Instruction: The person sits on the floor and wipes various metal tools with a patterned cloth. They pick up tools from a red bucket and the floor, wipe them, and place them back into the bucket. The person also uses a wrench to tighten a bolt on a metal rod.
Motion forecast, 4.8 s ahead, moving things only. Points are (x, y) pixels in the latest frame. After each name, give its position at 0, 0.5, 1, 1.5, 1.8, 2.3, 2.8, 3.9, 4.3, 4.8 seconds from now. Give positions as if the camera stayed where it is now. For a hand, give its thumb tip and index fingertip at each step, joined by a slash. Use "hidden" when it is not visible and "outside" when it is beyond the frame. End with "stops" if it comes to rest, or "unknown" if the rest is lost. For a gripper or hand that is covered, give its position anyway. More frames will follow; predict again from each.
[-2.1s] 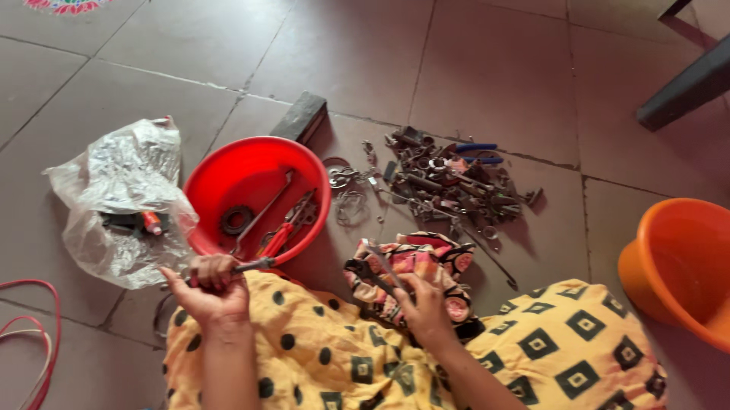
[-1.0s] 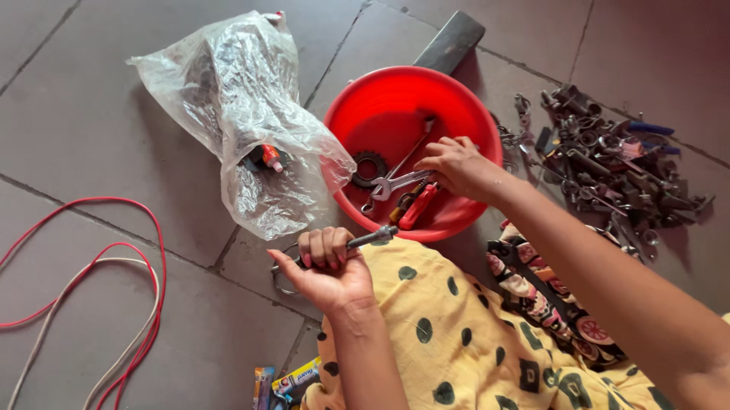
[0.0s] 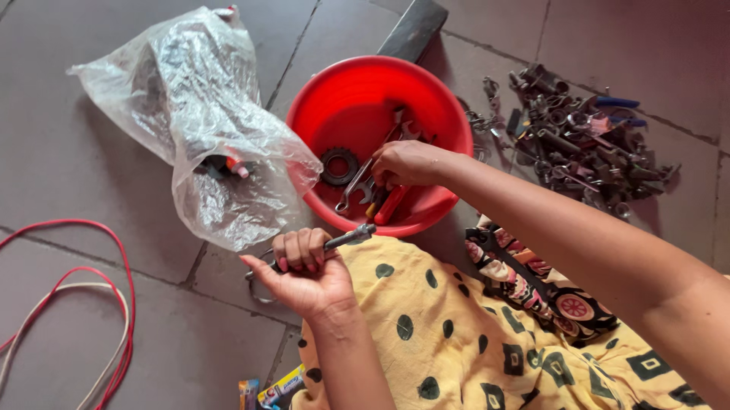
metal rod with bolt: (321, 248) (319, 250) (318, 253) (401, 251) (468, 259) (495, 270) (497, 271) (490, 270) (491, 278) (498, 282)
flat multi-hole spanner: (401, 159) (384, 166) (400, 152) (496, 279) (587, 310) (599, 316) (593, 315) (641, 302) stops
left hand: (237, 253)/(284, 265) (240, 257)/(286, 267) (242, 255)/(289, 266) (334, 229)/(373, 252) (405, 235)/(450, 260) (439, 236)/(481, 267) (437, 238)/(480, 266) (423, 242)/(469, 267) (436, 247)/(477, 274) (444, 250)/(484, 278)
right hand: (392, 182)/(382, 183) (393, 158)/(387, 149) (414, 154)/(410, 141) (501, 312)/(499, 266) (575, 330)/(603, 269) (597, 337)/(614, 288) (593, 339)/(604, 292) (662, 275)/(643, 275) (673, 268)/(652, 272) (679, 272)/(667, 278)

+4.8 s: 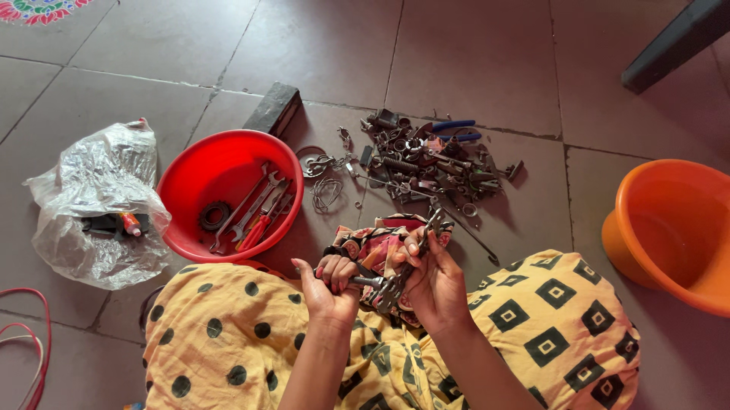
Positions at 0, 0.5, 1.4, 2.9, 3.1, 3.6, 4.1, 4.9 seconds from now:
metal rod with bolt: (342, 277) (368, 286) (228, 260) (323, 258) (344, 253) (358, 238) (263, 191) hidden
flat multi-hole spanner: (407, 264) (424, 275) (345, 199) (298, 208) stops
pink and black patterned cloth: (386, 253) (386, 253) (386, 253) (386, 253) (386, 253) (386, 253) (386, 253) (415, 246)
left hand: (290, 256)/(320, 273) (303, 253)/(337, 276) (156, 280)/(191, 254) (283, 245)/(303, 254) (311, 230)/(325, 247) (340, 210)/(348, 229) (260, 191)/(259, 188) (390, 269)/(399, 251)
right hand: (435, 233)/(423, 240) (441, 232)/(429, 242) (356, 184)/(357, 185) (364, 268)/(364, 247) (390, 274)/(392, 257) (405, 269)/(394, 268) (424, 254)/(426, 241) (414, 241)/(416, 226)

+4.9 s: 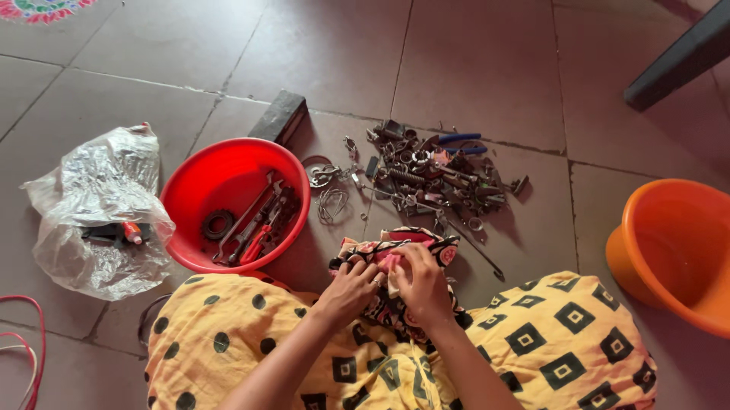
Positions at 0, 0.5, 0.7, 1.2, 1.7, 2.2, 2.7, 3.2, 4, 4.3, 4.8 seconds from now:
black wrench: (371, 292) (268, 207) (254, 217) (267, 209) (256, 231) stops
pink and black patterned cloth: (397, 273) (369, 279) (377, 300) (391, 297) (403, 295) (390, 304) (397, 242) (352, 294) (440, 249) (395, 263) (417, 276)
small thin metal tool with flat tab: (359, 182) (359, 182) (359, 182) (359, 182) (355, 189) (337, 204) (350, 254) (330, 274) (342, 232) (363, 246) (346, 235)
left hand: (371, 294)/(381, 276) (263, 224)/(275, 211) (244, 222)/(242, 220) (261, 217)/(256, 208) (374, 192)/(370, 199) (330, 193)/(331, 195) (356, 264)/(369, 249) (338, 261)/(345, 271) (345, 254)/(345, 254) (360, 258)/(355, 257) (353, 241)/(346, 247)
right hand: (396, 268)/(399, 251) (397, 293)/(381, 260) (413, 300)/(409, 296) (367, 304)/(372, 275) (383, 310)/(369, 294) (396, 298)/(384, 282) (380, 275)/(399, 235) (355, 262)/(351, 255) (488, 232)/(475, 219) (416, 253)/(411, 241) (454, 246)/(459, 252)

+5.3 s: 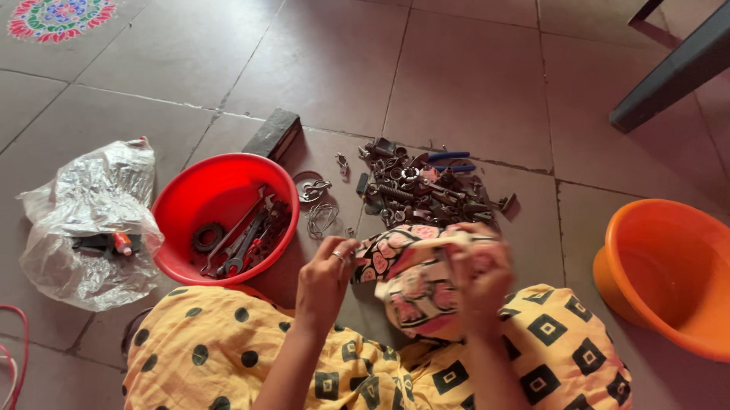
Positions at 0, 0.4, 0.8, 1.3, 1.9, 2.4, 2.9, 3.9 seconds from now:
pink and black patterned cloth: (424, 277) (400, 275) (404, 271) (400, 273) (398, 263) (399, 259) (398, 274) (405, 284)
small thin metal tool with flat tab: (352, 246) (358, 242) (368, 250) (363, 249) (363, 247) (363, 246) (359, 246) (363, 251)
left hand: (354, 256)/(355, 240) (356, 257)/(357, 233) (358, 256)/(368, 231) (363, 239)/(367, 221) (359, 244)/(368, 224) (363, 246)/(364, 226) (371, 244)/(369, 229) (362, 243)/(358, 239)
right hand: (452, 245)/(454, 244) (360, 280)/(369, 245) (371, 269)/(372, 247) (366, 269)/(365, 246) (368, 264)/(363, 241) (373, 264)/(368, 239) (377, 268)/(369, 258) (387, 268)/(383, 250)

